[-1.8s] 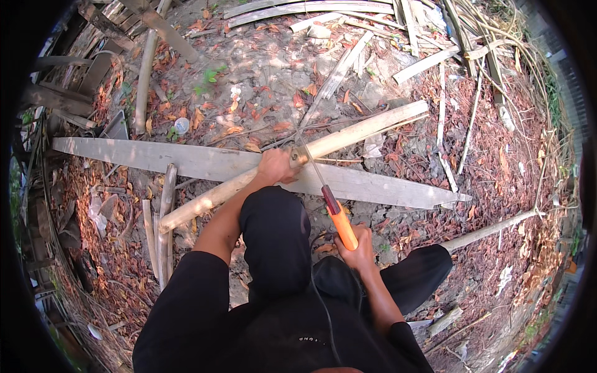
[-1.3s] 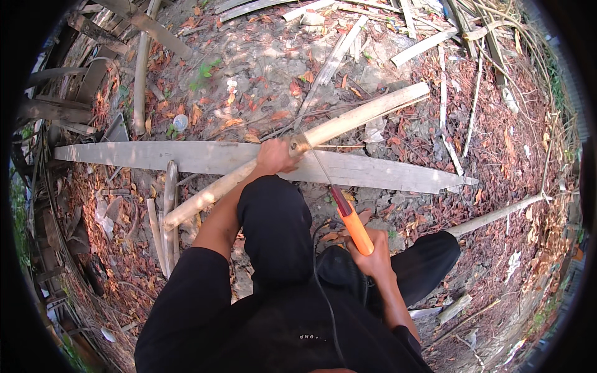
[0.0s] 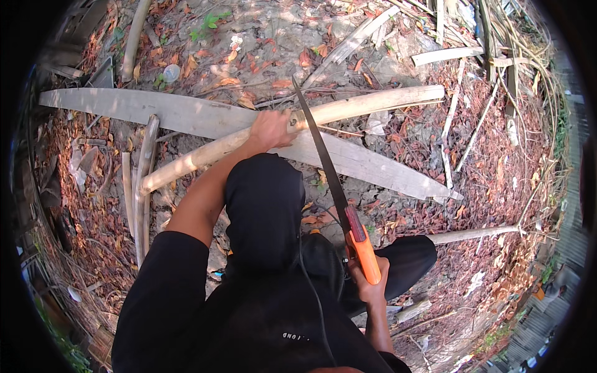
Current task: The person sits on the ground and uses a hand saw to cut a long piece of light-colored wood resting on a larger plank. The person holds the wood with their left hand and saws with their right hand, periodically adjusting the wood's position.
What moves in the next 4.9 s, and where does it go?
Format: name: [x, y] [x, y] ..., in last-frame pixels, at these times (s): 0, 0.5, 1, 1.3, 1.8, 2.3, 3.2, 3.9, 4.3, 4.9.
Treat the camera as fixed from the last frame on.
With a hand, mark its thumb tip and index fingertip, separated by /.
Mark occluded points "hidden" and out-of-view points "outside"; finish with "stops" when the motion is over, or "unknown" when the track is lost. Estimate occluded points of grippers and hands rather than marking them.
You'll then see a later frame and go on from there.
hand saw with orange handle: [340, 200] [326, 169] [315, 166] [331, 181] [327, 173] [313, 164] [332, 187] [326, 159] [333, 171] [334, 203]
right hand: [350, 259]/[350, 257] [334, 223]/[338, 227] [318, 214]/[325, 214] [332, 238]/[336, 231] [330, 227]/[332, 223] [316, 217]/[322, 217] [336, 246]/[339, 249] [327, 214]/[333, 216] [338, 234]/[338, 236] [333, 267]/[337, 267]

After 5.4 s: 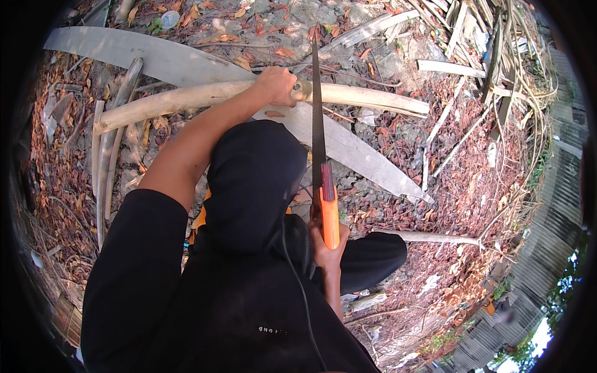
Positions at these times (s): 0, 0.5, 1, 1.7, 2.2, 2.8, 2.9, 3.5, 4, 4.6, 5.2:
hand saw with orange handle: [321, 162] [320, 136] [325, 149] [322, 132] [322, 140] [325, 176] [324, 145] [317, 171] [322, 169] [324, 159] [323, 164]
right hand: [311, 227]/[314, 226] [311, 204]/[314, 205] [317, 217]/[320, 214] [311, 200]/[315, 202] [309, 203]/[313, 203] [313, 240]/[317, 241] [312, 217]/[315, 219] [309, 235]/[312, 236] [313, 235]/[316, 236] [318, 223]/[319, 225] [312, 226]/[314, 226]

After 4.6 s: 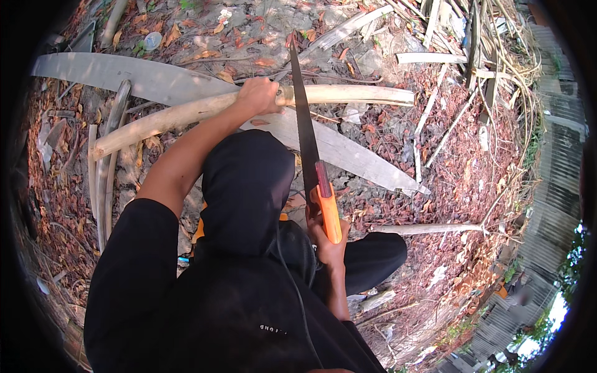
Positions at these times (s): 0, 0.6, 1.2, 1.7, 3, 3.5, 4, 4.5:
hand saw with orange handle: [312, 159] [310, 165] [306, 144] [312, 168] [305, 149] [305, 127] [309, 131] [309, 158]
right hand: [312, 223]/[313, 225] [307, 227]/[309, 226] [303, 210]/[306, 206] [318, 229]/[316, 232] [301, 214]/[304, 216] [301, 196]/[305, 196] [305, 195]/[308, 202] [309, 220]/[311, 219]

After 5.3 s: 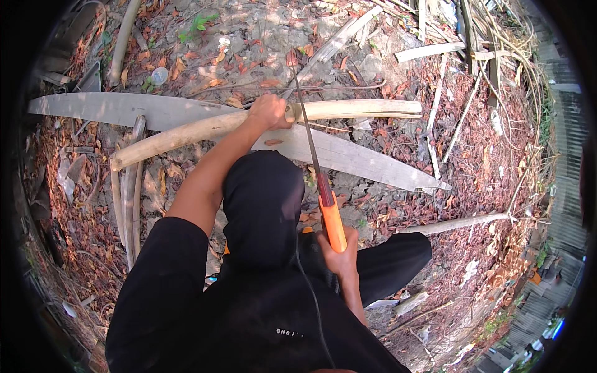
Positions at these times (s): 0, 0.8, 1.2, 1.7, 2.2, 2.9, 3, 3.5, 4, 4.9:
hand saw with orange handle: [319, 173] [317, 164] [318, 159] [318, 184] [323, 187] [318, 170] [323, 193] [318, 162] [305, 145] [335, 178]
right hand: [320, 228]/[326, 230] [317, 223]/[321, 222] [321, 220]/[324, 220] [317, 243]/[320, 241] [320, 239]/[322, 237] [318, 228]/[320, 226] [323, 242]/[324, 242] [320, 221]/[322, 226] [306, 205]/[312, 209] [335, 243]/[338, 243]

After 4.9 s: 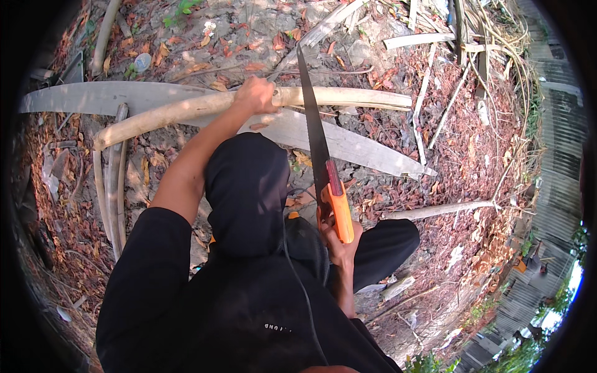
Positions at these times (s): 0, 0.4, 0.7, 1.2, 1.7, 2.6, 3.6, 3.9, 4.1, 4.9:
hand saw with orange handle: [322, 160] [312, 159] [310, 172] [308, 138] [300, 123] [304, 139] [306, 165] [304, 148] [304, 126] [297, 148]
right hand: [324, 227]/[327, 226] [311, 226]/[315, 225] [314, 234]/[318, 233] [316, 208]/[317, 213] [304, 185]/[307, 188] [304, 200]/[309, 201] [305, 212]/[307, 208] [307, 205]/[308, 208] [306, 188]/[307, 189] [294, 203]/[301, 204]

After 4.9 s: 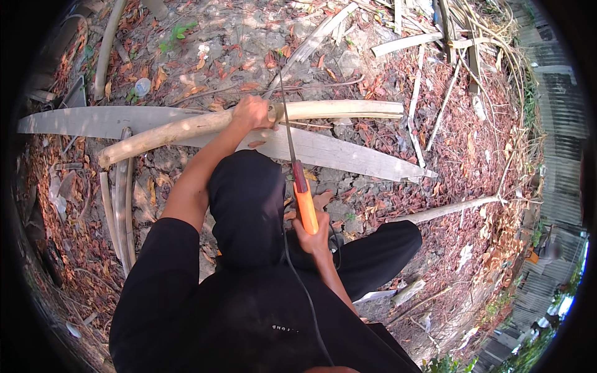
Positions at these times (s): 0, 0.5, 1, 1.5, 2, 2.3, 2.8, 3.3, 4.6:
hand saw with orange handle: [295, 162] [298, 125] [309, 157] [306, 176] [302, 156] [300, 132] [298, 133] [304, 166] [309, 164]
right hand: [295, 215]/[301, 216] [291, 181]/[298, 188] [316, 217]/[318, 214] [314, 240]/[316, 239] [310, 218]/[313, 217] [307, 195]/[310, 199] [301, 200]/[304, 201] [305, 227]/[309, 223] [318, 225]/[319, 224]

